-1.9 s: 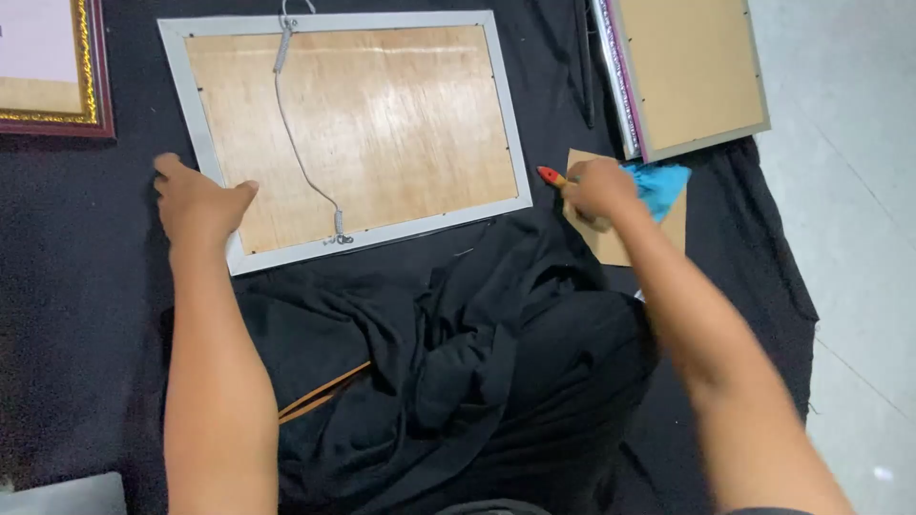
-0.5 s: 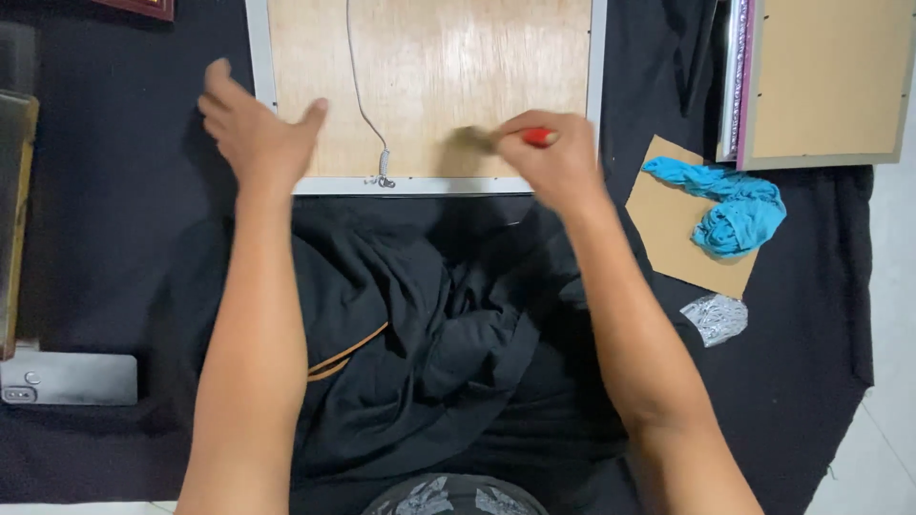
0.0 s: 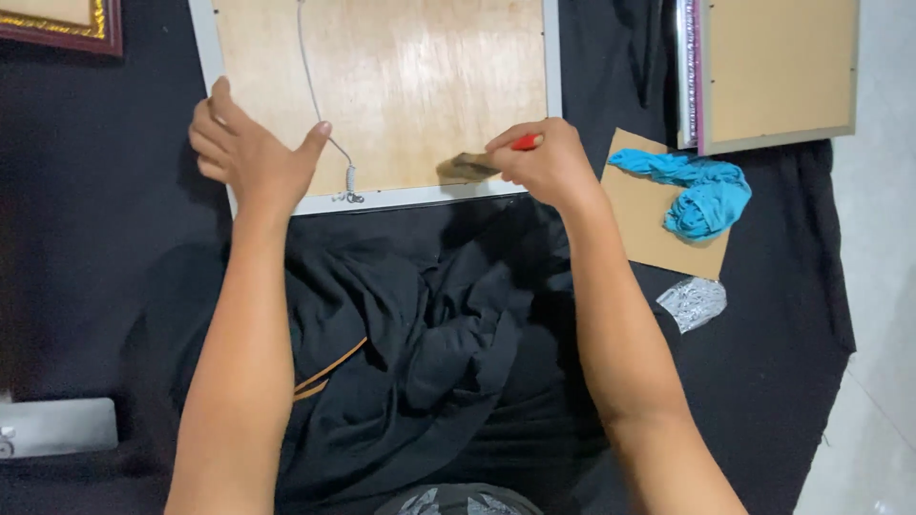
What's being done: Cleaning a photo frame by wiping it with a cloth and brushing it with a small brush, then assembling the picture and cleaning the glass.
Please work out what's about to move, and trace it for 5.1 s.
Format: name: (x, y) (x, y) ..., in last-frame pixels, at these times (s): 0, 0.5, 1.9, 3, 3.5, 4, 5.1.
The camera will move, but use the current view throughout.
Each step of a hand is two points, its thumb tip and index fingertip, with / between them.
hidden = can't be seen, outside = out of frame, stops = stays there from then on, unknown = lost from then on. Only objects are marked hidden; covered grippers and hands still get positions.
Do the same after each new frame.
paintbrush with red-tipped handle: (490, 157) (579, 106) (422, 155) outside outside (462, 142) (470, 134)
left hand: (327, 124)/(224, 86) (285, 117)/(189, 90) (176, 124)/(158, 110) (187, 125)/(186, 111) (189, 125)/(187, 110) (219, 130)/(196, 120) (236, 130)/(183, 113)
right hand: (507, 150)/(487, 160) (593, 107)/(572, 106) (416, 157)/(415, 148) outside outside (475, 137)/(463, 128) (480, 133)/(468, 124)

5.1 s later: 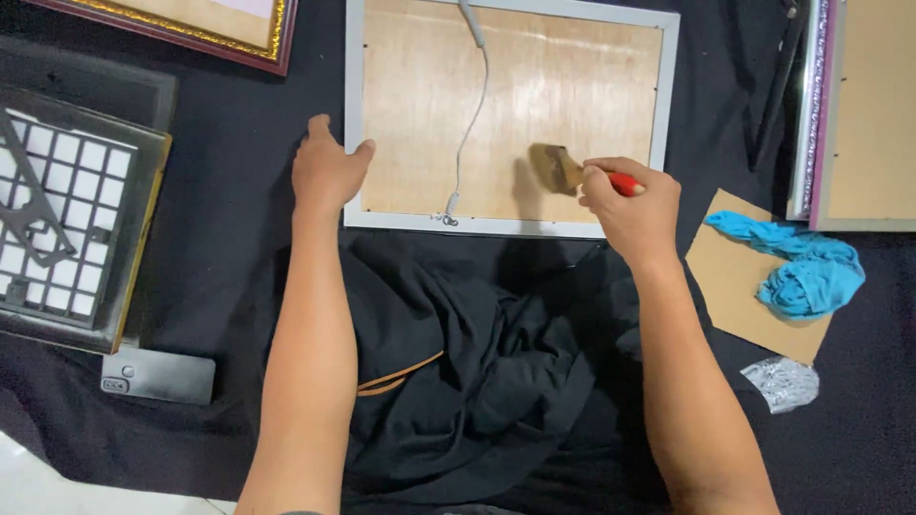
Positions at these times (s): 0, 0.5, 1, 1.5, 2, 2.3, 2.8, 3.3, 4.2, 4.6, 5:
paintbrush with red-tipped handle: (578, 175) (558, 182) (543, 201) (574, 198) (492, 202) (403, 201) (504, 188) (549, 200) (637, 197) (686, 35) (451, 10)
left hand: (365, 144)/(324, 124) (462, 198)/(450, 196) (431, 169)/(410, 178) (369, 123)/(344, 121) (330, 92)/(321, 92) (320, 91)/(313, 92) (326, 93)/(317, 92) (341, 95)/(324, 98) (354, 106)/(333, 109) (363, 107)/(349, 107) (289, 75)/(321, 102)
right hand: (589, 176)/(578, 166) (568, 174)/(561, 174) (543, 199)/(543, 195) (582, 190)/(579, 192) (497, 199)/(491, 199) (410, 199)/(418, 219) (506, 178)/(504, 187) (557, 195)/(553, 192) (659, 190)/(653, 194) (695, 20)/(701, 63) outside/(460, 21)

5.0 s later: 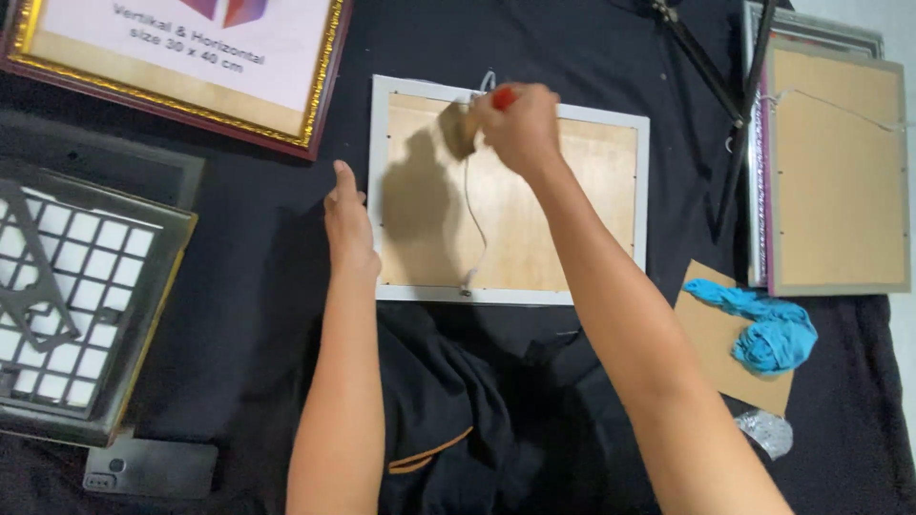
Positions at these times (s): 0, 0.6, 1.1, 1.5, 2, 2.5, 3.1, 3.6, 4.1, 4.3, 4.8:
paintbrush with red-tipped handle: (478, 114) (449, 100) (654, 135) (642, 250) (590, 238) (478, 216) (592, 261) (602, 257) (575, 252) (628, 223) (609, 222)
left hand: (336, 166)/(350, 184) (350, 162)/(372, 198) (372, 159)/(366, 182) (362, 154)/(348, 175) (299, 157)/(299, 192) (313, 163)/(308, 162) (347, 162)/(339, 168) (363, 166)/(343, 170) (379, 177)/(351, 180) (385, 180)/(355, 183) (351, 165)/(340, 171)
right hand: (486, 97)/(486, 123) (461, 80)/(453, 97) (674, 122)/(672, 129) (664, 252)/(656, 257) (598, 247)/(590, 250) (474, 222)/(468, 229) (606, 261)/(608, 275) (624, 260)/(621, 263) (606, 255)/(593, 255) (653, 230)/(650, 225) (621, 223)/(623, 221)

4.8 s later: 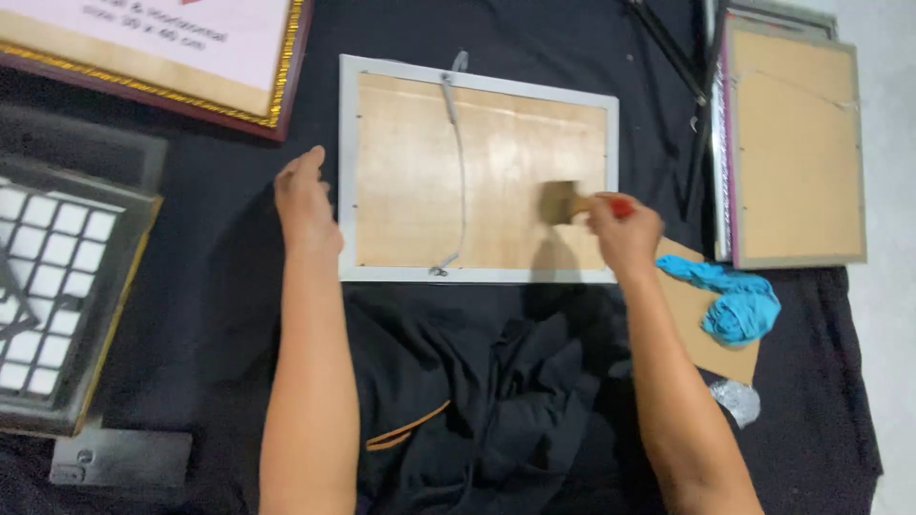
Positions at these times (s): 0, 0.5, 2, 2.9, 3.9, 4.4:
paintbrush with red-tipped handle: (581, 205) (392, 175) (558, 125) (521, 240) (656, 266) (656, 266)
blue cloth: (734, 300) (734, 300) (734, 300) (734, 300) (734, 301) (734, 267)
left hand: (319, 147)/(309, 155) (319, 141)/(317, 154) (328, 145)/(311, 165) (342, 146)/(344, 153) (332, 165)/(320, 184) (372, 179)/(326, 166)
right hand: (591, 202)/(593, 200) (392, 161)/(402, 185) (575, 118)/(565, 121) (527, 254)/(520, 248) (751, 331)/(748, 332) (804, 211)/(807, 225)

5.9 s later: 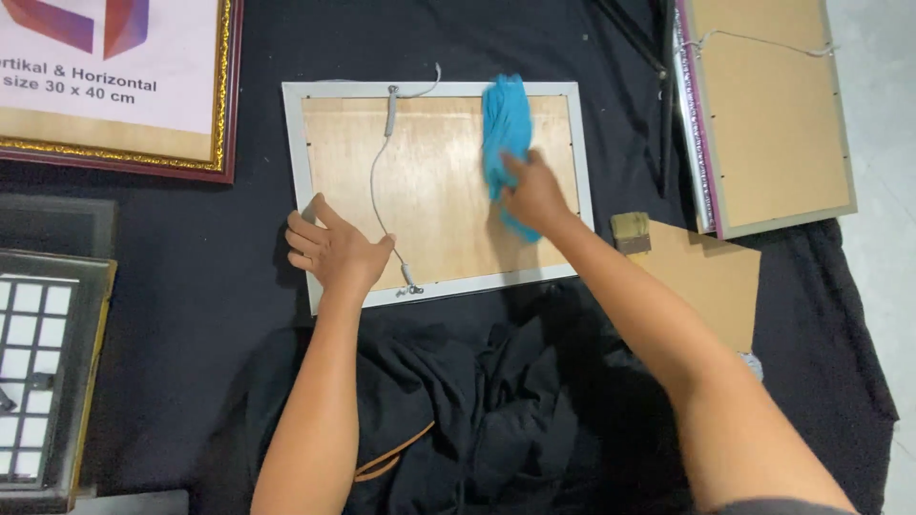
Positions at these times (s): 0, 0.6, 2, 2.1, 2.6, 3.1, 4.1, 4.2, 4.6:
blue cloth: (507, 147) (496, 183) (511, 210) (530, 183) (514, 232) (498, 169) (466, 239) (449, 191) (451, 258)
left hand: (390, 234)/(318, 199) (466, 187)/(443, 181) (525, 235)/(532, 219) (527, 167)/(529, 155) (504, 277)/(534, 261) (487, 180)/(489, 142) (441, 229)/(457, 219) (423, 166)/(441, 144) (440, 280)/(456, 268)
right hand: (508, 191)/(502, 157) (515, 284)/(521, 250) (478, 327)/(492, 269) (479, 325)/(482, 268) (466, 345)/(475, 299) (486, 327)/(498, 269) (520, 296)/(503, 269) (521, 298)/(504, 271) (508, 295)/(504, 275)

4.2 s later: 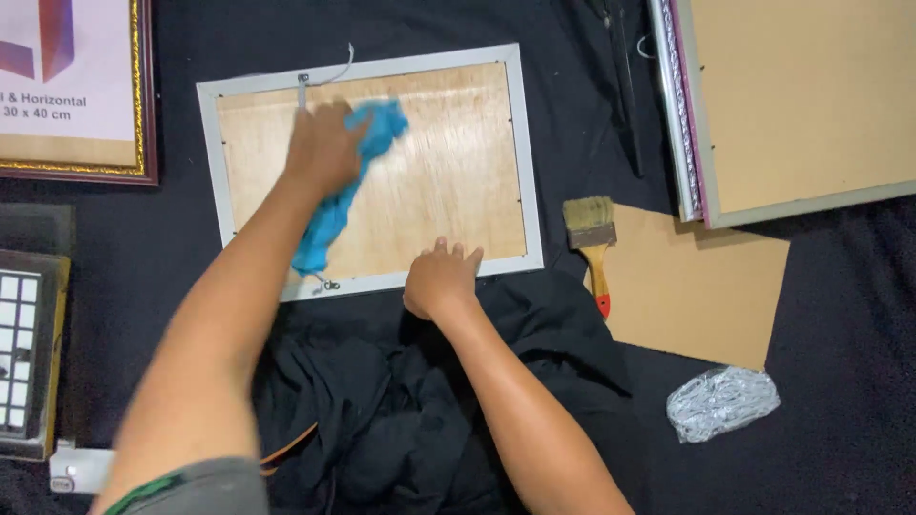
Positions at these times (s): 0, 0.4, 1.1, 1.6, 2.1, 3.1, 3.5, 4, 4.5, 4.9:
blue cloth: (348, 172) (345, 243) (469, 216) (405, 192) (356, 121) (363, 167) (386, 156) (299, 156) (254, 123) (256, 145)
left hand: (350, 145)/(371, 119) (368, 264)/(390, 252) (289, 239)/(274, 239) (309, 244)/(311, 252) (315, 245)/(320, 234) (251, 225)/(207, 197) (239, 235)/(212, 202) (215, 240)/(214, 199) (229, 235)/(223, 196) (218, 241)/(216, 202)
right hand: (432, 285)/(429, 255) (417, 282)/(429, 260) (483, 158)/(488, 145) (420, 222)/(426, 186) (369, 115)/(331, 70) (374, 186)/(373, 176) (409, 210)/(400, 191) (330, 202)/(317, 184) (281, 151)/(274, 142) (289, 160)/(272, 140)

